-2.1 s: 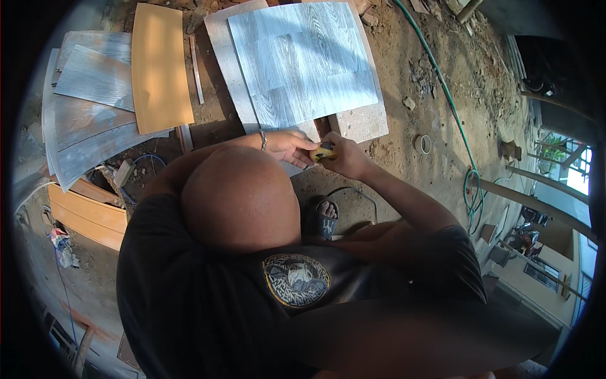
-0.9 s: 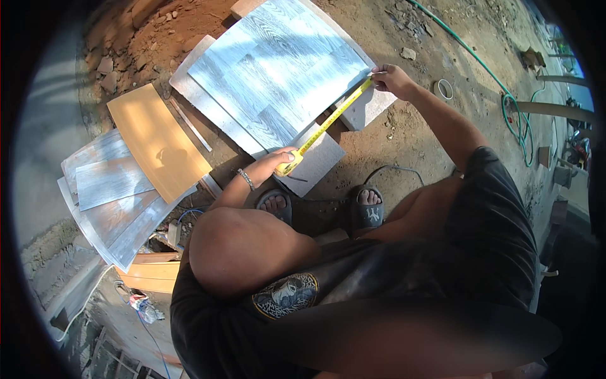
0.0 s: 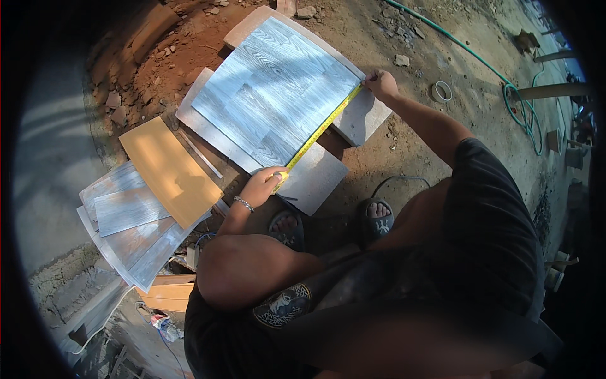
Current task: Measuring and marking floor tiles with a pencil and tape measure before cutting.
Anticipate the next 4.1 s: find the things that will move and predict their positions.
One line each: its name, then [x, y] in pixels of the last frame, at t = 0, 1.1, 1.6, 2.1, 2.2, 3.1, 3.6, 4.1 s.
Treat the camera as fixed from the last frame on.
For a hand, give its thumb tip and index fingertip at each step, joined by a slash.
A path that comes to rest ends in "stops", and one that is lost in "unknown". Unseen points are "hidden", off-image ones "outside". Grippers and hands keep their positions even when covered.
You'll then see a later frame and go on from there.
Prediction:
yellow tape measure: [278, 179] [313, 132] [310, 135] [312, 134] [313, 137] [285, 159] [313, 138] [310, 139]
black marker pen with white end: hidden hidden hidden hidden [458, 146] [307, 175] [299, 179] [334, 93]
small white pen cap: hidden hidden hidden hidden hidden [293, 180] [286, 183] [346, 184]
left hand: [279, 176]/[286, 173] [281, 167]/[277, 170] [280, 167]/[278, 168] [282, 169]/[279, 171] [283, 169]/[280, 170] [277, 167]/[274, 167] [280, 178]/[278, 176] [280, 173]/[278, 174]
right hand: [364, 83]/[369, 82] [362, 99]/[358, 86] unknown

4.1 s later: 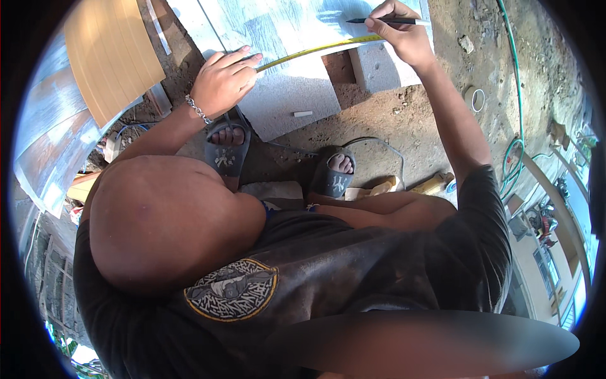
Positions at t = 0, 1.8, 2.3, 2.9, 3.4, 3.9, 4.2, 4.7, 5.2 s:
yellow tape measure: [312, 50] [303, 53] [304, 52] [302, 53] [303, 53] [309, 52] [324, 46] outside outside
black marker pen with white end: [386, 20] [376, 37] [376, 38] [377, 36] [375, 37] [398, 20] [461, 38] [460, 43] outside
left hand: [250, 75]/[246, 76] [243, 78]/[235, 84] [243, 79]/[234, 84] [243, 76]/[235, 83] [244, 78]/[235, 83] [242, 80]/[237, 82] [249, 76]/[244, 78] outside outside
right hand: [361, 24]/[363, 23] [352, 42]/[361, 42] [353, 41]/[358, 41] [352, 41]/[360, 43] [351, 42]/[360, 43] [373, 22]/[378, 23] [442, 21]/[443, 19] [450, 28]/[451, 30] outside

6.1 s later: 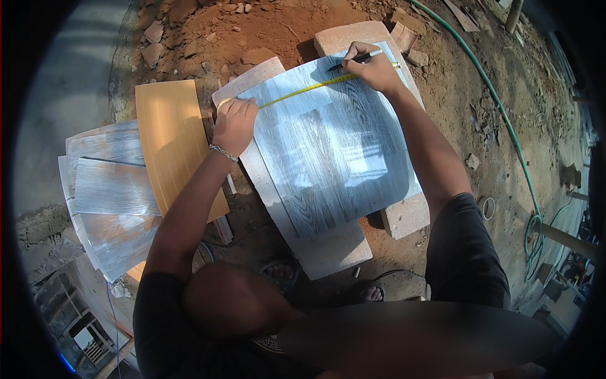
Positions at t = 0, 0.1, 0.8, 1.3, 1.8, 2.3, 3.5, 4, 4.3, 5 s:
yellow tape measure: [303, 90] [304, 91] [303, 91] [301, 92] [300, 92] [316, 88] [359, 293] [387, 298] [425, 257] [419, 181]
black marker pen with white end: [356, 59] [353, 63] [353, 67] [353, 68] [353, 67] [446, 159] [398, 325] [443, 292] [490, 234] [442, 153]
left hand: [252, 112]/[254, 108] [253, 110]/[254, 106] [254, 112]/[254, 103] [255, 111]/[254, 104] [254, 111]/[253, 105] [256, 113]/[255, 105] [351, 252]/[354, 240] [361, 288]/[368, 266] [373, 255]/[361, 237] [296, 216]/[295, 213]
right hand: [344, 64]/[348, 65] [342, 68]/[346, 69] [340, 73]/[345, 74] [340, 74]/[346, 75] [340, 74]/[346, 75] [431, 153]/[436, 157] [336, 348]/[378, 324] [407, 313]/[417, 292] [441, 259]/[452, 236] [422, 160]/[426, 156]

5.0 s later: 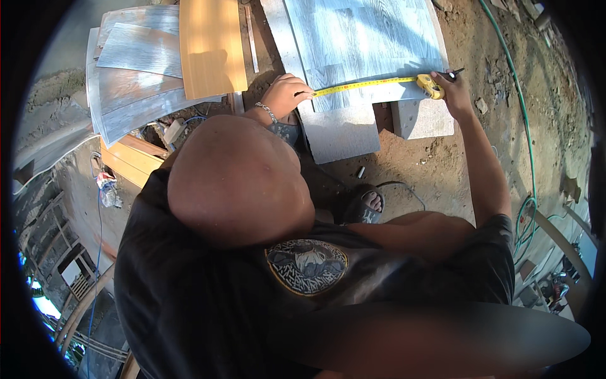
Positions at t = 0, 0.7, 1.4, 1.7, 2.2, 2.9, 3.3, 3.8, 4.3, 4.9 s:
yellow tape measure: [429, 86] [448, 87] [442, 100] [428, 98] [436, 90] [447, 92] [447, 90] [444, 91] [453, 96] [452, 95]
black marker pen with white end: [452, 73] [466, 83] [467, 87] [446, 87] [453, 84] [464, 89] [466, 94] [456, 92] [407, 97] [406, 98]
left hand: [310, 97]/[309, 96] [305, 101]/[302, 97] [305, 103]/[301, 98] [305, 103]/[301, 98] [302, 103]/[300, 98] [301, 101]/[300, 97] stops
right hand: [433, 73]/[437, 74] [450, 78]/[461, 80] [452, 82]/[470, 80] [423, 102]/[434, 91] [433, 94]/[443, 78] [444, 99]/[453, 89] [438, 100]/[453, 83] [428, 99]/[445, 88] [393, 101]/[394, 96] [393, 98]/[396, 98]

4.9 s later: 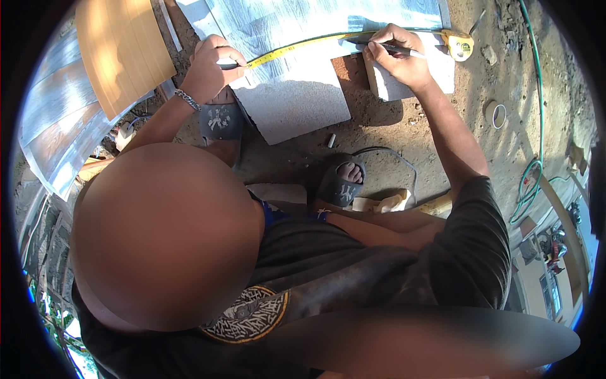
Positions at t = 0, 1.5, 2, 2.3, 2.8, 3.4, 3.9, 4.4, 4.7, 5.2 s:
yellow tape measure: [458, 45] [461, 47] [459, 46] [459, 45] [444, 45] [441, 43] [439, 44] [422, 46] [430, 47] hidden
black marker pen with white end: [388, 47] [414, 42] [402, 43] [402, 34] [387, 36] [387, 41] [386, 41] [434, 36] [450, 28] hidden
left hand: [239, 70]/[239, 65] [256, 60]/[251, 50] [286, 45]/[282, 48] [301, 37]/[297, 42] [314, 34]/[310, 36] [316, 36]/[310, 38] [316, 37]/[310, 38] [312, 37]/[305, 37] [304, 27]/[301, 30] outside
right hand: [369, 48]/[375, 48] [398, 36]/[403, 42] [383, 38]/[388, 44] [383, 29]/[387, 37] [367, 39]/[374, 40] [365, 43]/[372, 42] [364, 43]/[370, 42] [400, 45]/[409, 30] [428, 59]/[437, 37] unknown

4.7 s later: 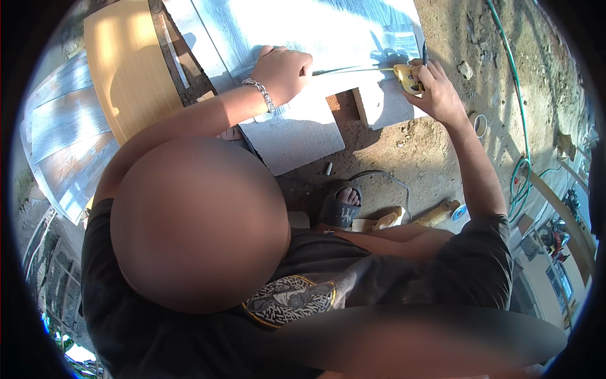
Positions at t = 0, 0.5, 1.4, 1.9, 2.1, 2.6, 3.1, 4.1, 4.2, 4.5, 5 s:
yellow tape measure: [408, 79] outside outside outside outside outside outside outside outside outside [413, 72]
black marker pen with white end: [425, 57] outside outside outside outside outside outside outside outside outside [432, 63]
left hand: [300, 70]/[297, 73] outside outside outside outside outside outside outside outside outside [154, 100]/[129, 92]
right hand: [407, 88]/[414, 67] outside outside outside outside outside outside outside outside outside [406, 80]/[430, 62]

